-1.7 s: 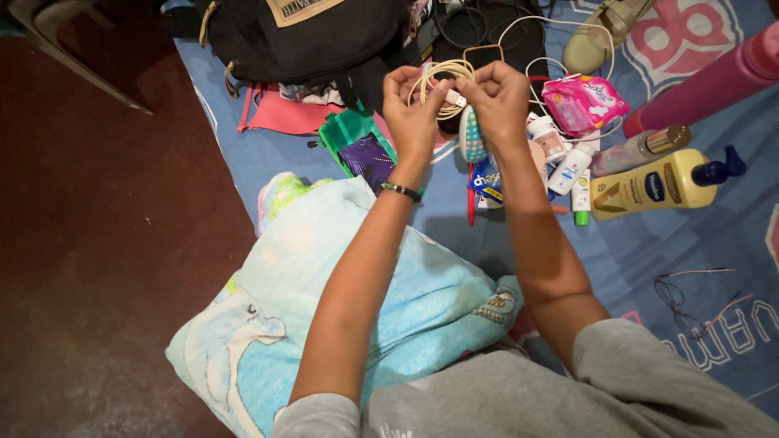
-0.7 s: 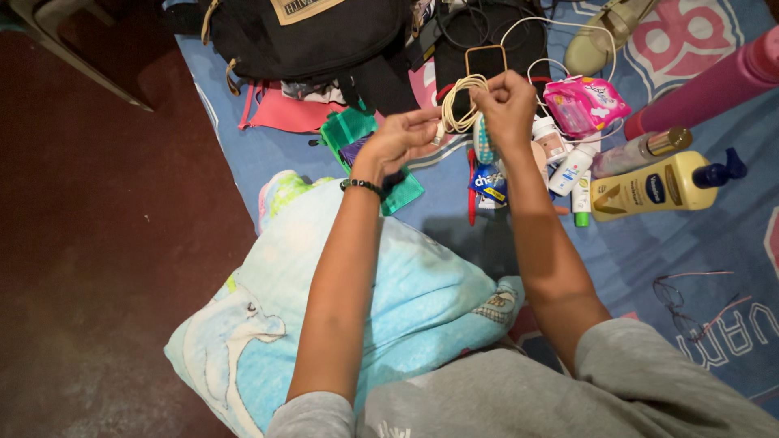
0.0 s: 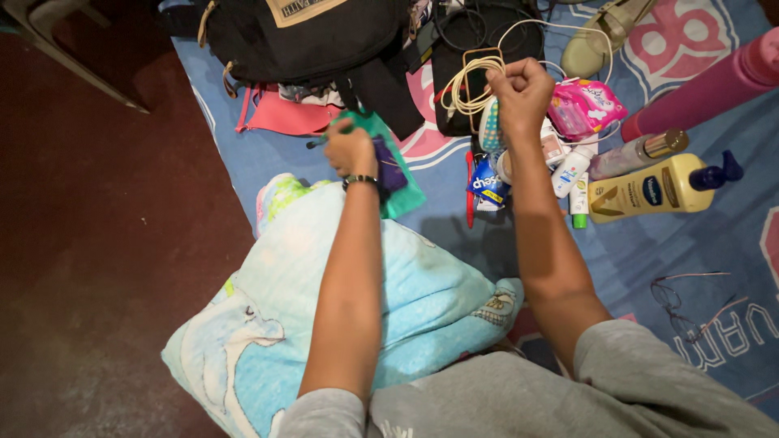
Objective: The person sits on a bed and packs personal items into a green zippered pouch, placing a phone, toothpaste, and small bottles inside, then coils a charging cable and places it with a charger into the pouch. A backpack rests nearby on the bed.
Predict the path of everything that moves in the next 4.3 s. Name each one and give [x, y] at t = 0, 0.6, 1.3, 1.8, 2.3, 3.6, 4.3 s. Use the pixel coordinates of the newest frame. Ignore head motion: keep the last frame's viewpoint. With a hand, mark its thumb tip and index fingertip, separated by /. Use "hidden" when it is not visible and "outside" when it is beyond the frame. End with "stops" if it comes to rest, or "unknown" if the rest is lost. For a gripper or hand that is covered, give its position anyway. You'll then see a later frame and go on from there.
teal dotted mouse with coiled cream cable: [482, 103] [498, 106] [519, 103] [516, 102] [506, 110] [450, 108] hidden
green zippered pouch: [382, 158] [362, 67] [415, 117] [411, 106] [433, 57] [431, 98] [424, 100]
left hand: [355, 131]/[345, 121] [333, 45]/[311, 25] [386, 121]/[383, 107] [392, 125]/[394, 125] [397, 104]/[411, 71] [426, 146]/[444, 98] [408, 139]/[411, 117]
right hand: [491, 70]/[501, 74] [505, 70]/[515, 73] [539, 70]/[548, 75] [534, 71]/[541, 76] [517, 79]/[524, 77] [439, 110]/[439, 94] [420, 116]/[416, 104]

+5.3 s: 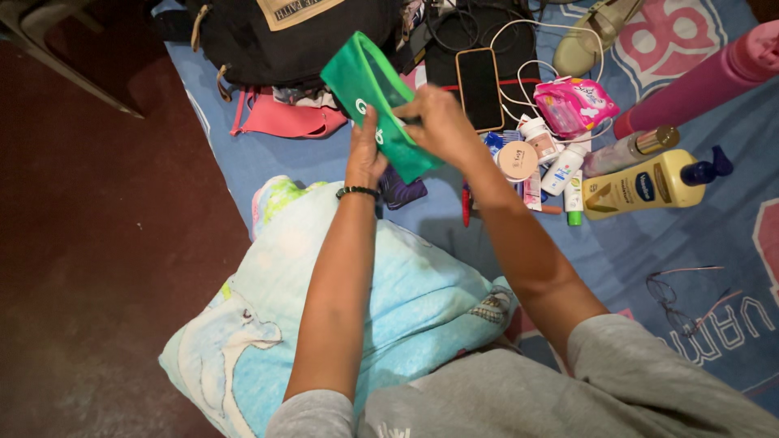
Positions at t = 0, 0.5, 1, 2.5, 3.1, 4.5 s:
green zippered pouch: [379, 107] [410, 117] [427, 116] [422, 117] [423, 108] [420, 108]
pink sanitary pad pack: [575, 106] [575, 106] [575, 106] [575, 106] [575, 106] [554, 83]
left hand: [370, 108]/[376, 97] [387, 104]/[379, 97] [416, 142]/[399, 108] [404, 134]/[395, 113] [395, 118]/[397, 112] [389, 115]/[392, 116]
right hand: [404, 127]/[392, 107] [430, 122]/[420, 114] [443, 129]/[441, 108] [522, 111]/[518, 91] [548, 108]/[591, 66] [531, 100]/[580, 52]

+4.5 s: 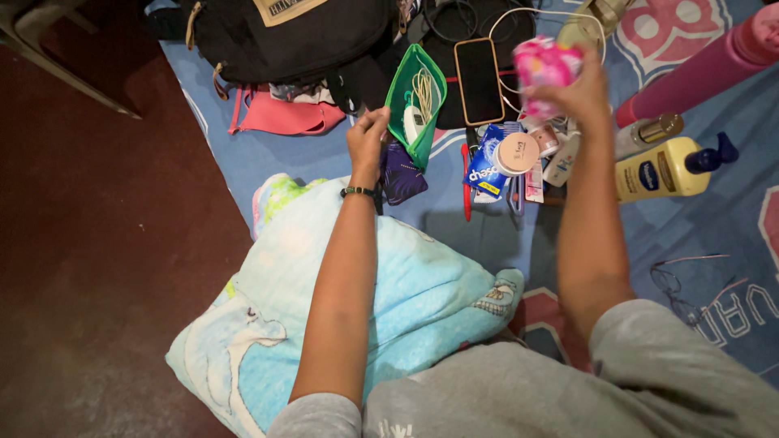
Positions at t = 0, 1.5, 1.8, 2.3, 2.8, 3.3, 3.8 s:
pink sanitary pad pack: [547, 75] [544, 193] stops
white charger with white cable: [505, 79] [505, 79] [524, 69] [510, 60] [497, 52] [485, 66] [486, 100]
right hand: [528, 94]/[576, 44] [531, 109]/[565, 78] [536, 109]/[554, 86] unknown

